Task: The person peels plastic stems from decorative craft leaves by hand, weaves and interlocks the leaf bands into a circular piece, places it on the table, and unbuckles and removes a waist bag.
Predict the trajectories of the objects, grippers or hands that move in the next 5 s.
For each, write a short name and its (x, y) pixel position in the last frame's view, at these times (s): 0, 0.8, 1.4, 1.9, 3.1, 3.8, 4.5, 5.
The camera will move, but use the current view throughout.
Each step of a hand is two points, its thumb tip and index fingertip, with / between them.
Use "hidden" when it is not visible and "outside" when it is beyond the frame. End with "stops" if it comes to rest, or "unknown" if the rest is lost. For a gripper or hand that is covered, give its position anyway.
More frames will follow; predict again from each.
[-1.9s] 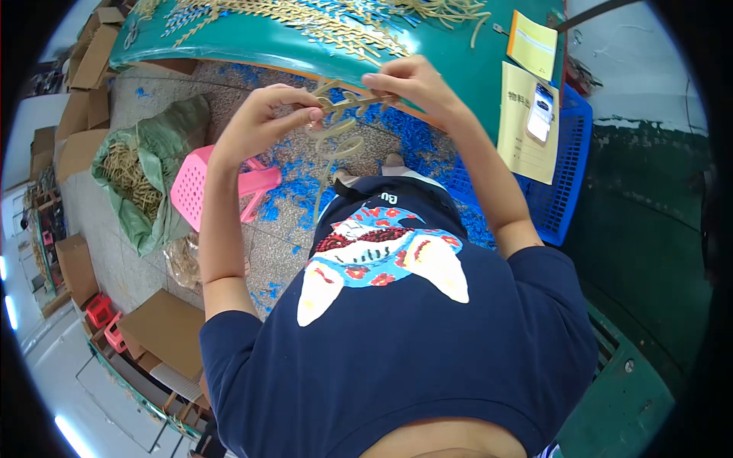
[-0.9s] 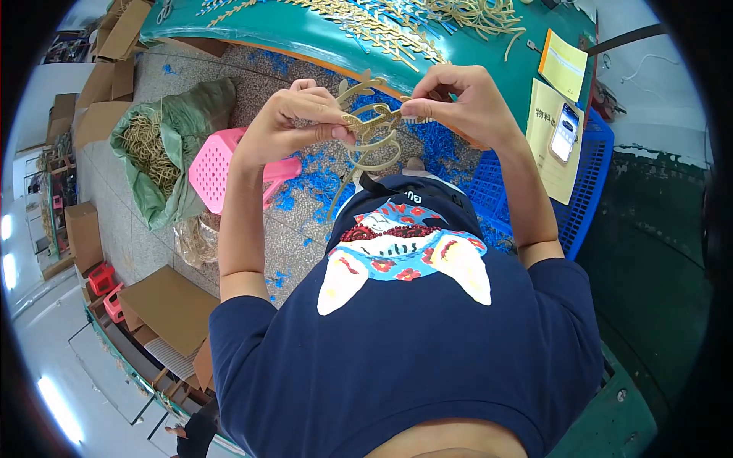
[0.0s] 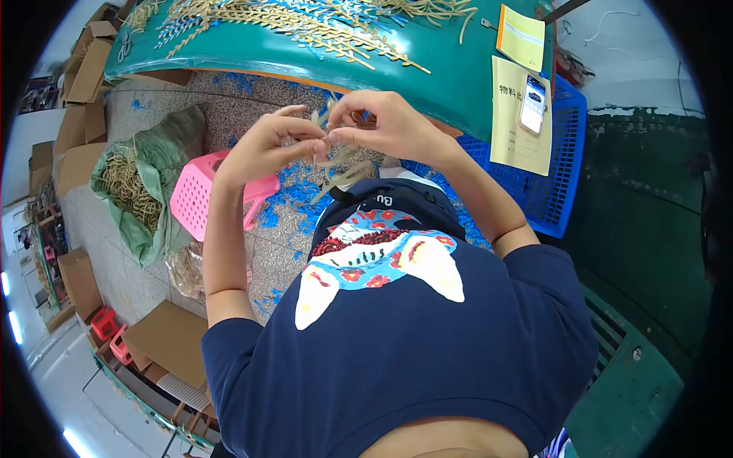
gold leaf band: (339, 149) (326, 129) (328, 137) (323, 138) (320, 129) (321, 133) (327, 149) (332, 121)
left hand: (318, 149)/(321, 146) (308, 148)/(312, 141) (304, 163)/(308, 155) (301, 166)/(310, 157) (309, 146)/(312, 140) (307, 157)/(312, 154) (286, 163)/(312, 144) (321, 148)/(326, 136)
right hand: (338, 138)/(340, 128) (356, 116)/(357, 116) (362, 117)/(366, 110) (345, 132)/(344, 119) (360, 119)/(357, 110) (357, 117)/(357, 111) (348, 150)/(349, 144) (349, 95)/(347, 105)

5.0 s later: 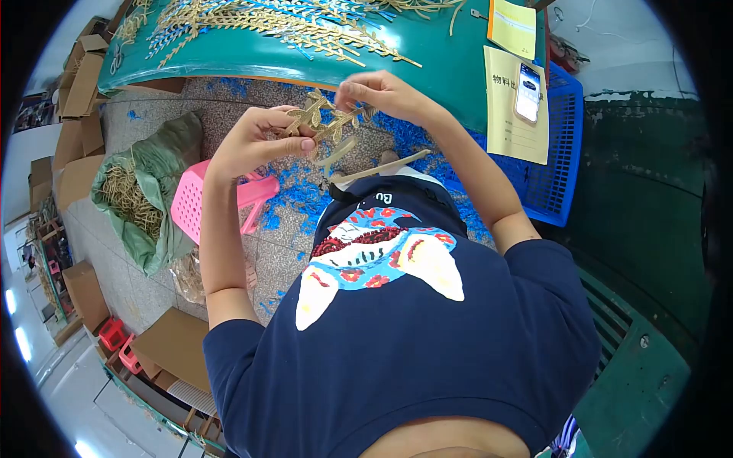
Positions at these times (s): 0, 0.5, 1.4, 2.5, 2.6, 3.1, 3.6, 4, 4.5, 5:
left hand: (311, 149)/(316, 137) (302, 139)/(304, 127) (294, 153)/(296, 146) (305, 155)/(307, 141) (305, 152)/(306, 140) (304, 162)/(305, 152) (305, 170)/(306, 157) (313, 151)/(317, 129) (311, 143)/(308, 131) (306, 150)/(308, 134)
right hand: (337, 94)/(335, 104) (371, 109)/(379, 100) (365, 91)/(368, 87) (349, 112)/(348, 102) (356, 117)/(353, 92) (352, 113)/(350, 98) (351, 127)/(347, 109) (328, 139)/(330, 124) (353, 102)/(363, 106) (357, 102)/(368, 97)

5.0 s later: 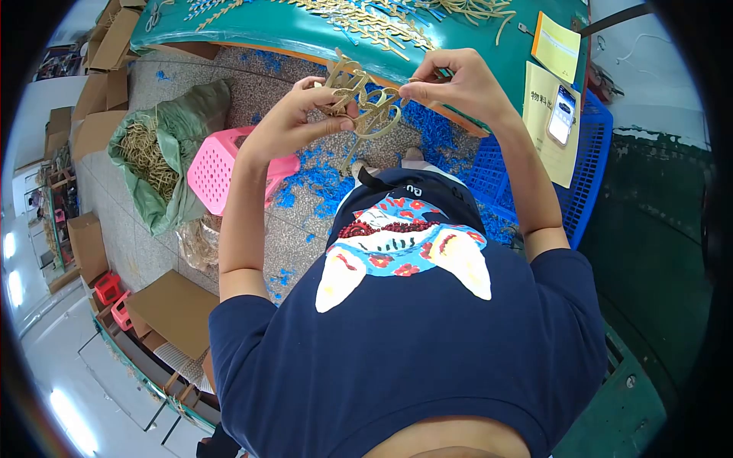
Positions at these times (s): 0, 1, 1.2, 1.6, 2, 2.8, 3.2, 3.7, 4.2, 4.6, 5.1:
left hand: (349, 131)/(352, 115) (343, 128)/(356, 106) (355, 134)/(361, 119) (354, 131)/(359, 116) (354, 137)/(360, 121) (350, 146)/(359, 130) (327, 109)/(351, 91) (363, 120)/(368, 108) (363, 132)/(363, 115) (356, 134)/(359, 116) (358, 127)/(356, 115)
right hand: (407, 92)/(417, 90) (385, 114)/(388, 109) (377, 107)/(382, 101) (394, 97)/(398, 86) (391, 96)/(395, 85) (389, 113)/(389, 98) (392, 120)/(400, 117) (429, 57)/(432, 76) (431, 46)/(413, 49) (389, 87)/(387, 97) (396, 98)/(400, 92)

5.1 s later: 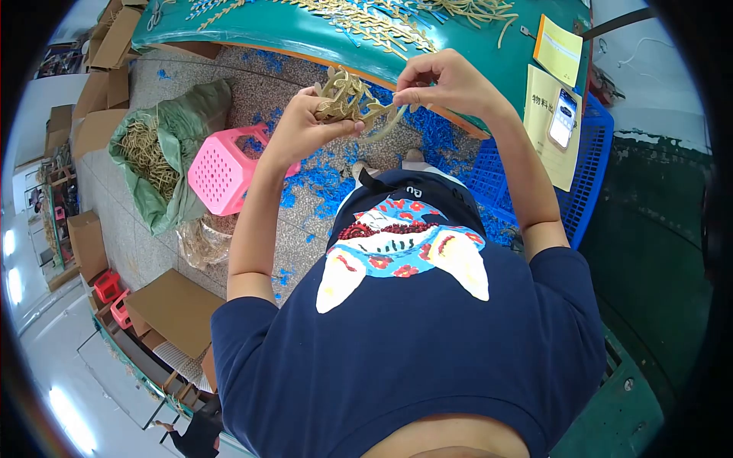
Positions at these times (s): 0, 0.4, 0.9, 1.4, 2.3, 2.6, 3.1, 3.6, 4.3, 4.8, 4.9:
gold leaf band: (349, 101) (353, 102) (349, 111) (363, 125) (374, 100) (370, 94) (372, 100) (374, 116) (372, 95) stops
left hand: (359, 131)/(358, 119) (360, 138)/(359, 125) (353, 152)/(355, 139) (333, 137)/(342, 139) (384, 125)/(382, 119) (383, 124)/(382, 118) (384, 139)/(383, 123) (377, 159)/(381, 140) (382, 121)/(381, 110) (388, 122)/(388, 112) (391, 122)/(390, 109)
right hand: (398, 102)/(402, 97) (394, 97)/(396, 91) (387, 115)/(386, 105) (396, 137)/(397, 131) (421, 73)/(399, 99) (450, 68)/(436, 64) (430, 63)/(421, 65) (406, 86)/(399, 93) (394, 96)/(387, 76) (417, 66)/(408, 55) (424, 67)/(415, 55)

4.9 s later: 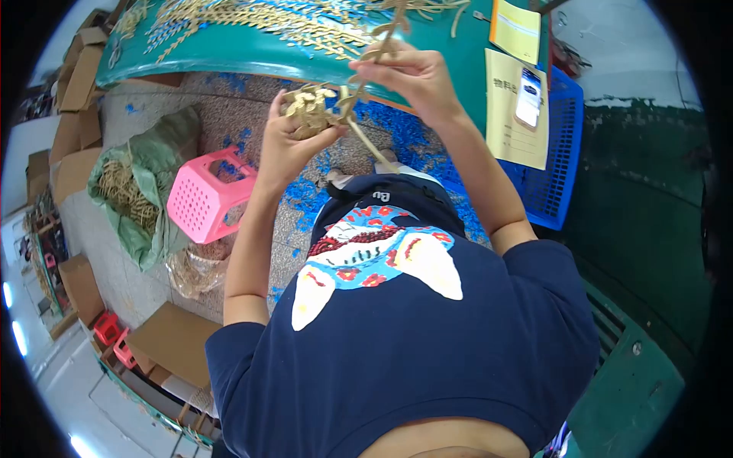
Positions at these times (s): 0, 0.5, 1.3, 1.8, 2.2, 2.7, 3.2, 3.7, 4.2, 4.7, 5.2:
gold leaf band: (317, 109) (321, 113) (320, 123) (310, 114) (309, 99) (307, 107) (307, 110) (301, 102) (305, 109) (310, 112) (302, 119)
left hand: (342, 133)/(340, 121) (345, 135)/(338, 121) (334, 152)/(333, 139) (323, 142)/(324, 132) (315, 144)/(319, 112) (336, 130)/(329, 120) (338, 143)/(331, 127) (323, 130)/(322, 112) (342, 130)/(331, 109) (346, 136)/(338, 119) (339, 143)/(330, 130)
right hand: (365, 73)/(355, 63) (358, 67)/(349, 58) (340, 88)/(338, 91) (346, 93)/(335, 97) (332, 115)/(336, 80) (352, 65)/(343, 61) (346, 73)/(338, 74) (336, 84)/(329, 77) (357, 60)/(350, 53) (344, 68)/(344, 66) (341, 78)/(338, 79)

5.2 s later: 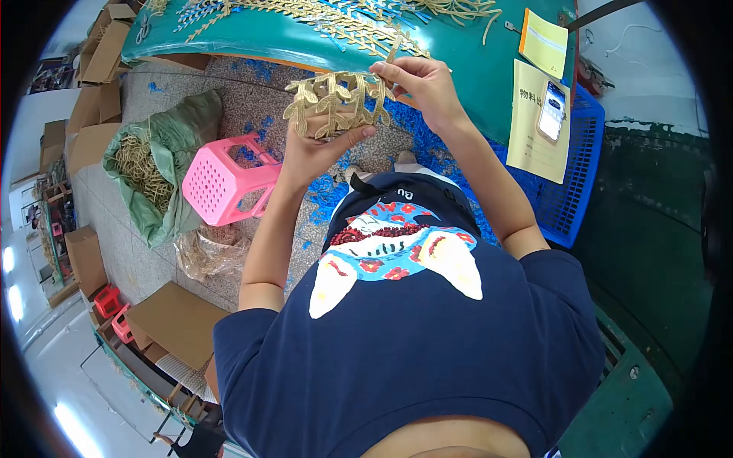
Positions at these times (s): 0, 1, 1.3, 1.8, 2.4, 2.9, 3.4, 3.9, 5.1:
gold leaf band: (337, 105) (346, 119) (350, 121) (356, 118) (364, 110) (411, 88) outside hidden hidden
left hand: (372, 132)/(365, 119) (370, 150)/(363, 123) (370, 149)/(367, 128) (376, 144)/(376, 125) (380, 137)/(372, 115) (424, 101)/(420, 109) (410, 90)/(409, 85) (418, 161)/(417, 157) unknown
right hand: (378, 70)/(375, 71) (408, 57)/(399, 53) (412, 52)/(404, 48) (417, 49)/(411, 44) (429, 44)/(438, 32) (421, 118)/(426, 66) outside (448, 155)/(435, 149) (379, 196)/(381, 196)

